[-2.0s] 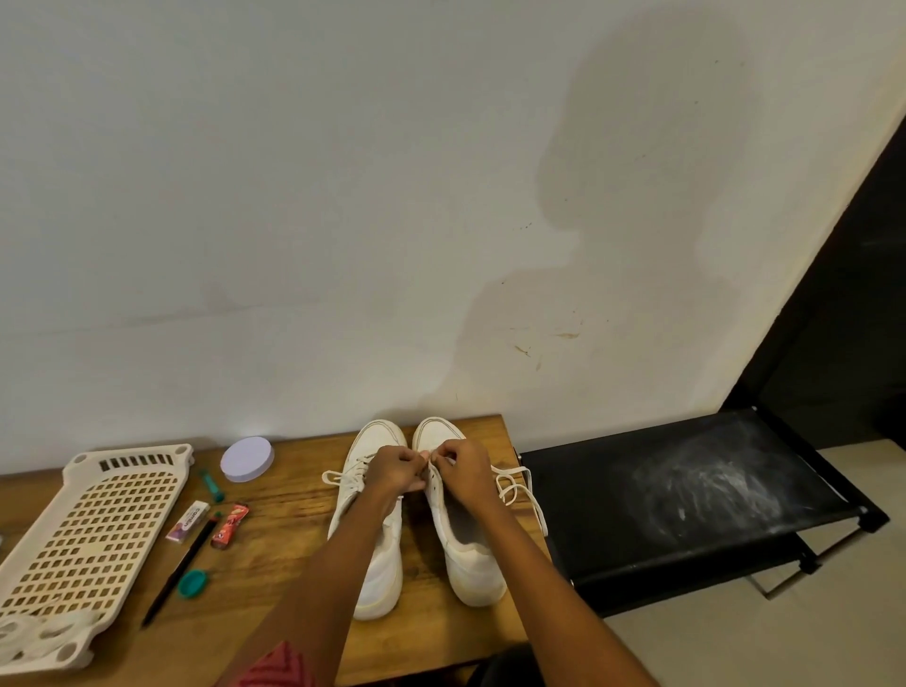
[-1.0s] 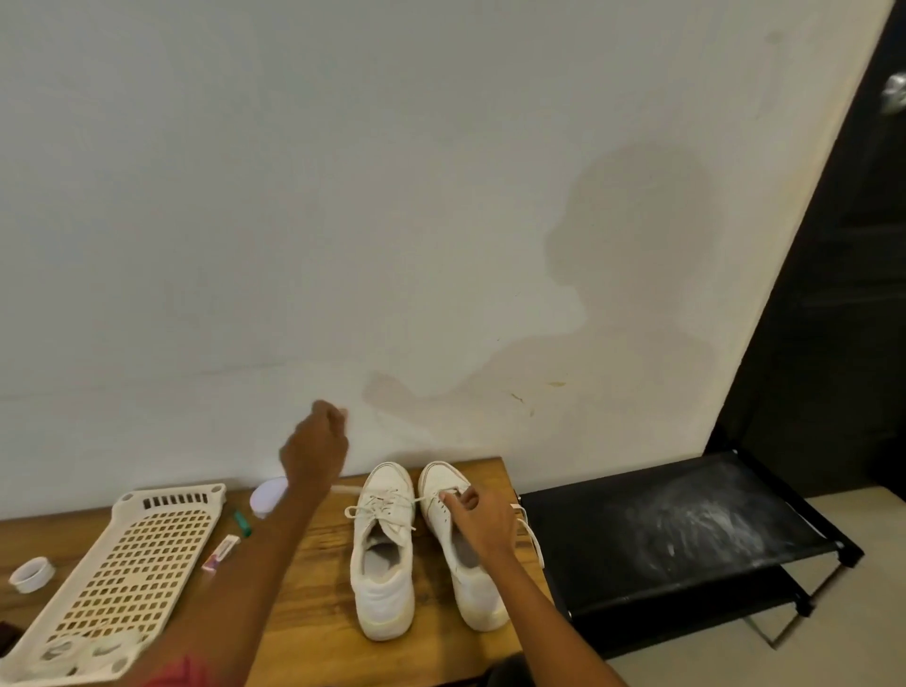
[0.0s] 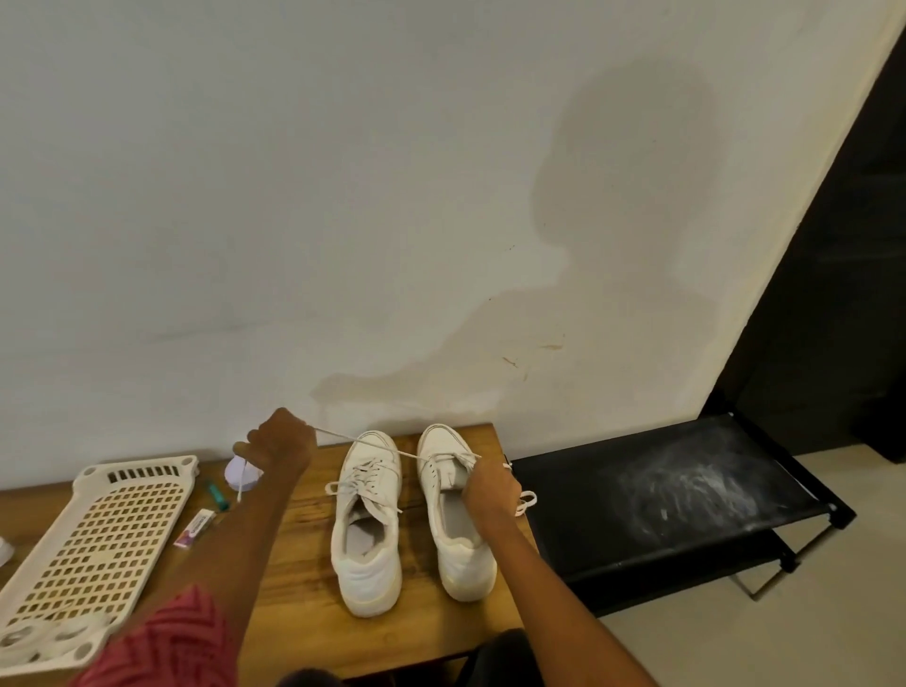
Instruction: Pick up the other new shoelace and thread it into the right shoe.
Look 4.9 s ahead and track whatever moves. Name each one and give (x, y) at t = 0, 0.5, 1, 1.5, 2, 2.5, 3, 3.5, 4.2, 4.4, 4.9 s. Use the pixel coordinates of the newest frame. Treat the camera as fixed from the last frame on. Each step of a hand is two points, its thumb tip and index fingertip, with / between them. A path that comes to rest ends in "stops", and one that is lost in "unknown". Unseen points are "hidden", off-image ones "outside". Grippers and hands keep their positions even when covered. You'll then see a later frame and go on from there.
white shoelace: (422, 456) (444, 458) (443, 454) (453, 457) (440, 459) (441, 458) (437, 451) (468, 453) (477, 454) (501, 466) (470, 450)
left hand: (293, 430)/(287, 435) (355, 443)/(356, 433) (373, 448)/(384, 441) (430, 456)/(418, 465) (402, 447)/(382, 432) (443, 459)/(424, 460) (421, 455)/(416, 459) (440, 459)/(422, 463) (436, 459)/(424, 459) (430, 457)/(426, 463) (438, 461)/(428, 462)
right hand: (480, 472)/(479, 473) (531, 472)/(537, 474) (493, 455)/(494, 457) (483, 456)/(480, 449) (470, 437)/(463, 426) (449, 452)/(441, 445) (447, 449)/(441, 450) (483, 427)/(477, 413) (516, 423)/(519, 403) (444, 457)/(437, 448) (489, 424)/(485, 418)

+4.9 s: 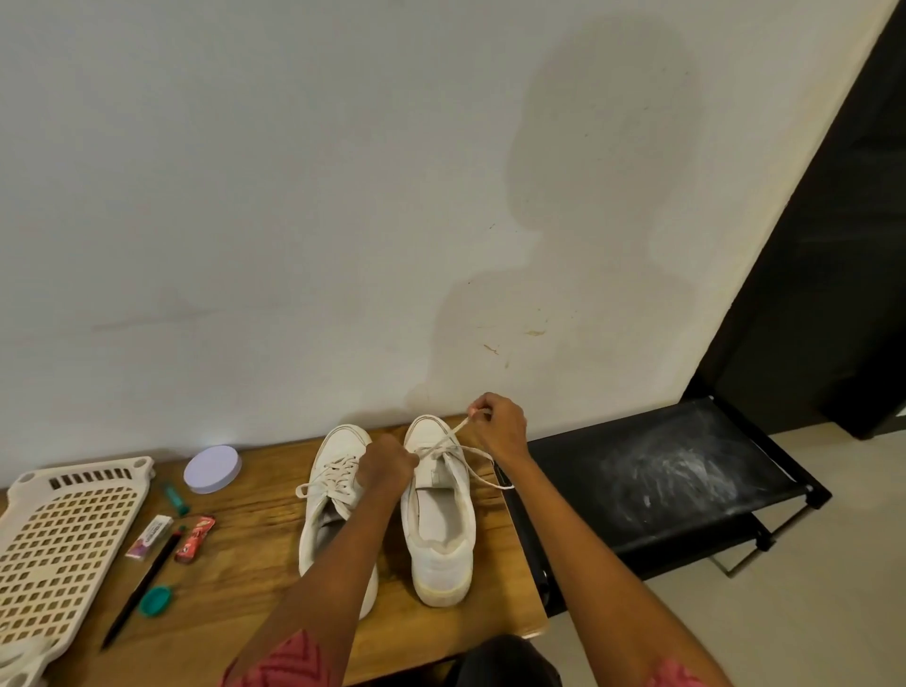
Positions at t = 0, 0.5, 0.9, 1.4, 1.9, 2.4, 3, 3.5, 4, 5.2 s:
white shoelace: (450, 443) (424, 451) (490, 467) (492, 473) (486, 470) (488, 471) (483, 471) (486, 470) (491, 476) (408, 448)
left hand: (416, 456)/(406, 456) (412, 454)/(411, 453) (410, 449)/(406, 442) (406, 463)/(409, 457) (407, 458)/(406, 455) (396, 461)/(404, 450) (405, 464)/(408, 452) (414, 443)/(415, 448) (400, 427)/(405, 436) (205, 300)/(188, 297)
right hand: (470, 416)/(465, 409) (441, 438)/(436, 434) (434, 448)/(428, 445) (434, 452)/(431, 449) (425, 451)/(419, 448) (414, 455)/(429, 444) (424, 451)/(427, 443) (426, 452)/(426, 444) (451, 433)/(450, 430) (440, 471)/(460, 453)

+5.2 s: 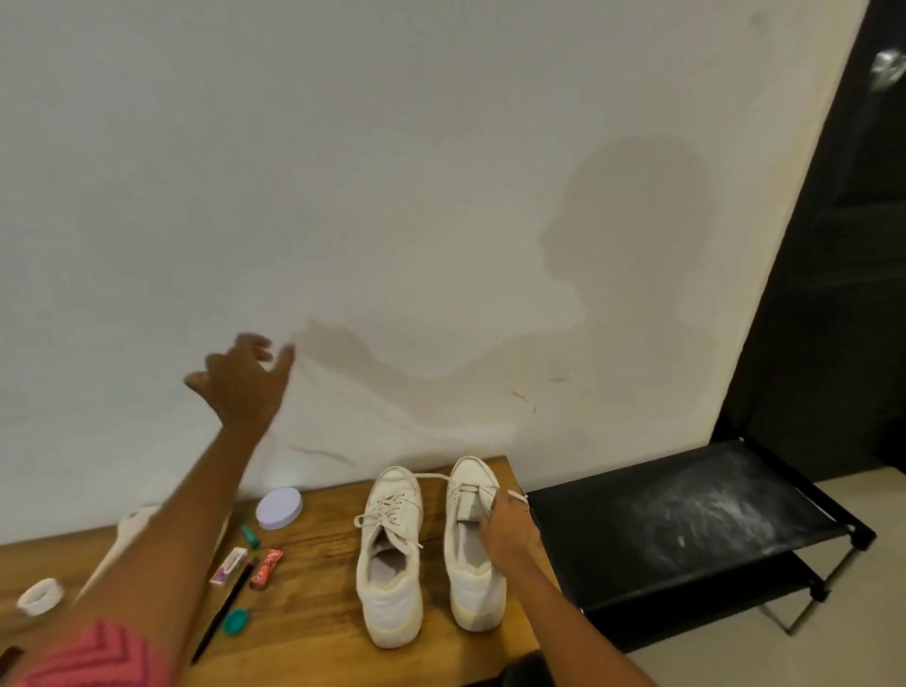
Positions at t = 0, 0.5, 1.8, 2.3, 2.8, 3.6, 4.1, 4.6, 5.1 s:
white shoelace: (450, 479) (474, 489) (480, 475) (477, 488) (485, 452) (517, 442) (523, 551) (518, 552) (512, 486)
left hand: (296, 360)/(282, 359) (437, 476)/(439, 490) (374, 355)/(376, 341) (374, 267)/(378, 236) (389, 240)/(403, 219) (444, 266)/(467, 243) (483, 469)/(479, 467) (500, 490)/(475, 482) (483, 490)/(461, 489)
right hand: (478, 505)/(495, 489) (476, 504)/(491, 487) (519, 365)/(500, 369) (502, 287)/(488, 285) (506, 271)/(505, 268) (542, 280)/(535, 285) (515, 469)/(520, 482) (503, 494)/(511, 498) (516, 480)/(520, 495)

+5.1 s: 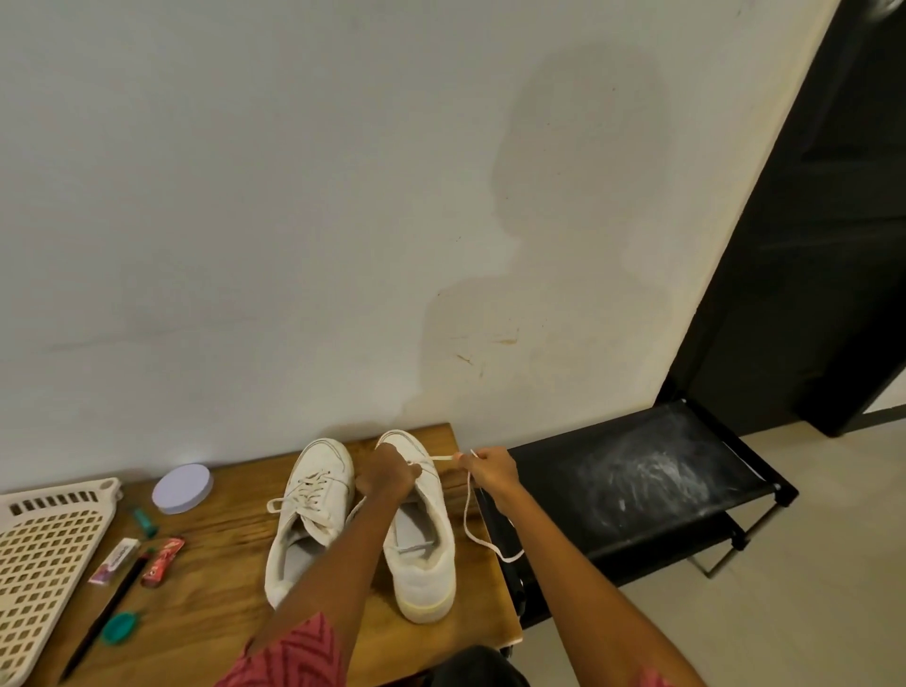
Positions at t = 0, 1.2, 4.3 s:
white shoelace: (453, 459) (374, 348) (400, 364)
left hand: (421, 464)/(397, 463) (328, 86)/(352, 111) (340, 162)/(376, 184)
right hand: (457, 452)/(461, 468) (411, 48)/(396, 53) (426, 439)/(432, 445)

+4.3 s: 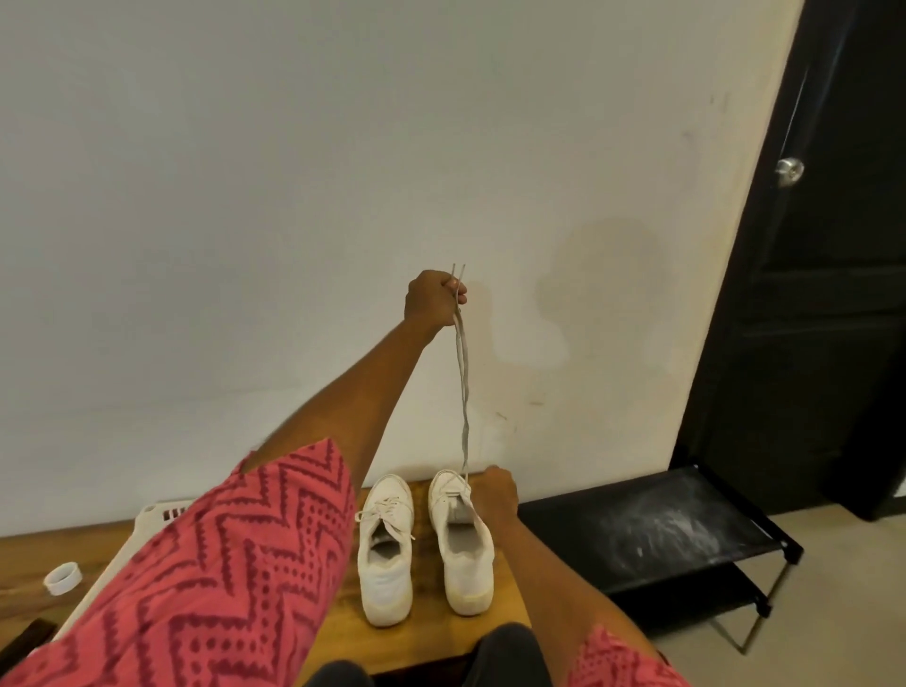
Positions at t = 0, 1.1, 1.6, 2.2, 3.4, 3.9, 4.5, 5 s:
white shoelace: (464, 404) (446, 493) (454, 493) (484, 501) (451, 480) (459, 479) (456, 480) (464, 497)
left hand: (443, 287)/(460, 297) (258, 463)/(254, 465) (515, 323)/(524, 330) (422, 453)/(430, 448) (396, 454)/(396, 450) (441, 459)/(436, 440) (442, 443)/(448, 431) (454, 497)/(459, 505)
right hand: (477, 463)/(481, 470) (505, 390)/(490, 390) (415, 471)/(406, 484) (477, 481)/(477, 472) (500, 433)/(496, 421) (461, 421)/(454, 426) (452, 492)/(463, 487) (475, 491)/(471, 501)

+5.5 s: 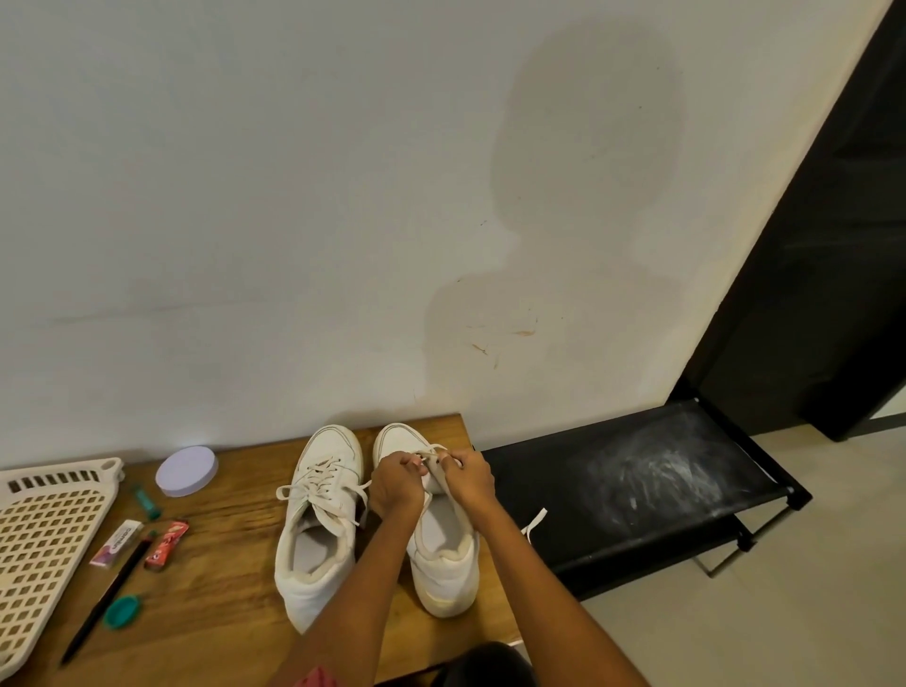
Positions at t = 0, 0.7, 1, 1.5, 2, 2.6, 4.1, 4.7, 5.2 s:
white shoelace: (429, 458) (436, 450) (436, 450) (468, 450) (458, 456) (433, 454) (444, 454) (455, 445) (448, 455)
left hand: (408, 464)/(424, 468) (422, 441)/(424, 464) (430, 449)/(426, 467) (442, 446)/(421, 440) (436, 461)/(414, 447) (436, 456)/(414, 449) (402, 464)/(398, 445) (400, 471)/(395, 454) (417, 457)/(400, 459)
right hand: (445, 452)/(435, 464) (439, 449)/(432, 458) (437, 452)/(433, 459) (538, 405)/(532, 404) (487, 452)/(490, 454) (437, 449)/(435, 453) (480, 413)/(478, 415) (629, 332)/(623, 326) (432, 415)/(424, 424)

